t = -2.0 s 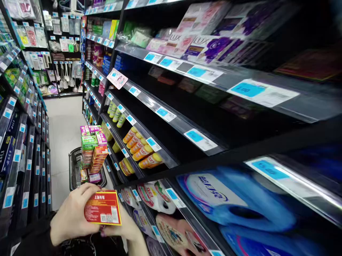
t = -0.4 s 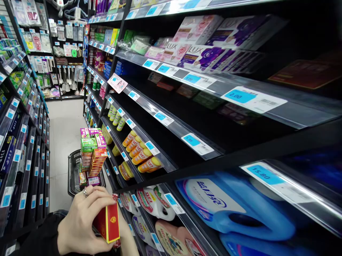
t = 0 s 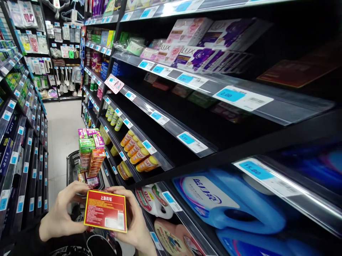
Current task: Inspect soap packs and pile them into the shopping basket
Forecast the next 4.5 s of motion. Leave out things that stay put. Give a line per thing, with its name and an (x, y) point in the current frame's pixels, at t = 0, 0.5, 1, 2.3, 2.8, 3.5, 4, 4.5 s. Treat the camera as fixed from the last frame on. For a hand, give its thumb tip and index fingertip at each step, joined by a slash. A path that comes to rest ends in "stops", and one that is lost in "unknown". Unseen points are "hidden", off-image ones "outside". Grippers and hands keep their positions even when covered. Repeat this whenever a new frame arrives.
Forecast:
red soap box: (106, 210) (94, 209) (104, 209) hidden hidden (97, 162) hidden hidden
stack of red soap boxes: (98, 156) (98, 156) (98, 156) (98, 156) (98, 156) (98, 156) (108, 140) (109, 160)
left hand: (88, 218)/(90, 187) (91, 210)/(88, 182) (79, 207)/(88, 212) unknown
right hand: (110, 230)/(114, 194) (87, 230)/(93, 196) (109, 219)/(108, 199) unknown

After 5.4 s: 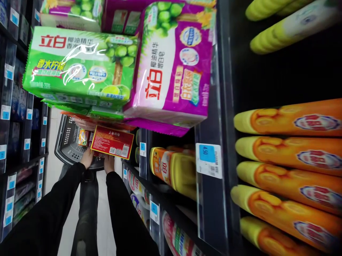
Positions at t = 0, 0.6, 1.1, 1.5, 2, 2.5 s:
stack of red soap boxes: (112, 142) (112, 142) (109, 146) (98, 182) (99, 158) hidden
left hand: (97, 149)/(97, 148) (88, 139)/(96, 135) (94, 139)/(102, 139) (84, 175)/(89, 164) (96, 150)/(95, 149) (86, 141)/(90, 137)
right hand: (104, 150)/(105, 148) (133, 144)/(125, 141) (124, 143)/(117, 143) (112, 183)/(107, 172) (106, 153)/(105, 154) (116, 155)/(116, 147)

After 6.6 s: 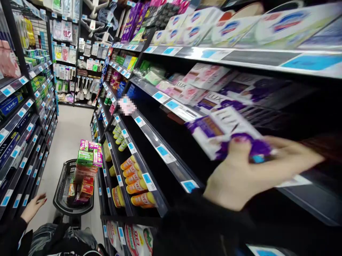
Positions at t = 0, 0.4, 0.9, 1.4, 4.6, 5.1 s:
purple and white Lux soap box: (227, 133) (91, 204) (91, 194) (93, 208) (77, 199) (79, 210)
left hand: (53, 197)/(51, 195) (82, 219)/(82, 183) (86, 193)/(80, 184) (97, 223)/(92, 190) (57, 179)/(87, 179) (65, 183)/(95, 197)
right hand: (229, 138)/(248, 136) (100, 197)/(98, 187) (103, 201)/(100, 182) (96, 222)/(94, 184) (209, 103)/(271, 103) unknown

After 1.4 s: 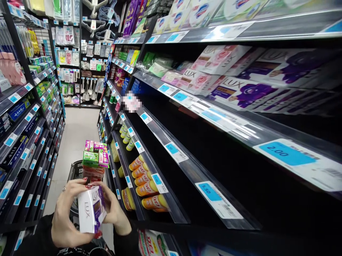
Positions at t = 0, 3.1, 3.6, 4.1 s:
purple and white Lux soap box: (92, 210) (78, 200) (79, 211) (80, 205)
left hand: (95, 226)/(89, 190) (57, 180)/(87, 180) (65, 183)/(95, 198) (74, 199)/(79, 183)
right hand: (96, 224)/(94, 185) (222, 91)/(308, 84) unknown

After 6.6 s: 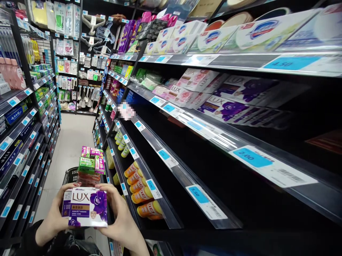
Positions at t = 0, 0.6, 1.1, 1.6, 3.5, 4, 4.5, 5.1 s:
purple and white Lux soap box: hidden (81, 210) (79, 200) (80, 202) hidden hidden (80, 219) hidden
purple and white Lux soap box: (85, 208) (88, 191) (84, 223) (122, 194) hidden hidden (81, 199) (72, 208)
purple and white Lux soap box: hidden hidden hidden hidden hidden hidden (142, 170) (95, 213)
left hand: (81, 223)/(74, 188) (79, 200)/(77, 184) (80, 214)/(75, 194) (84, 208)/(79, 187) unknown
right hand: (95, 226)/(98, 190) (92, 201)/(96, 183) (105, 223)/(96, 228) (105, 206)/(105, 190) (265, 82)/(273, 84) (261, 81)/(271, 84) (150, 167)/(153, 156) (98, 233)/(102, 196)

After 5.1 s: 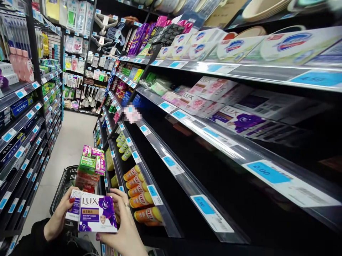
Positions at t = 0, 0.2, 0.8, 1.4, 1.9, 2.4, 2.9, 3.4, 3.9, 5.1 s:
purple and white Lux soap box: (75, 206) (72, 210) (83, 209) (83, 212) (84, 213) (83, 213) (78, 210) (83, 210) (84, 208) (72, 208)
purple and white Lux soap box: (98, 213) (94, 216) (136, 235) (186, 254) (152, 244) (142, 202) (107, 224) (140, 206) (117, 203) (91, 207)
left hand: (76, 197)/(81, 193) (77, 200)/(82, 193) (76, 197)/(81, 193) (77, 202)/(79, 194) (79, 203)/(80, 197) (80, 203)/(80, 197) (77, 202)/(79, 195) (77, 201)/(80, 195) (79, 197)/(81, 195) (81, 235)/(81, 192)
right hand: (100, 233)/(106, 196) (94, 238)/(98, 194) outside/(124, 207) (168, 224)/(164, 209) outside/(137, 213) (140, 209)/(134, 188) (110, 243)/(112, 200) (140, 229)/(131, 197) (112, 220)/(125, 181) (93, 229)/(96, 193)

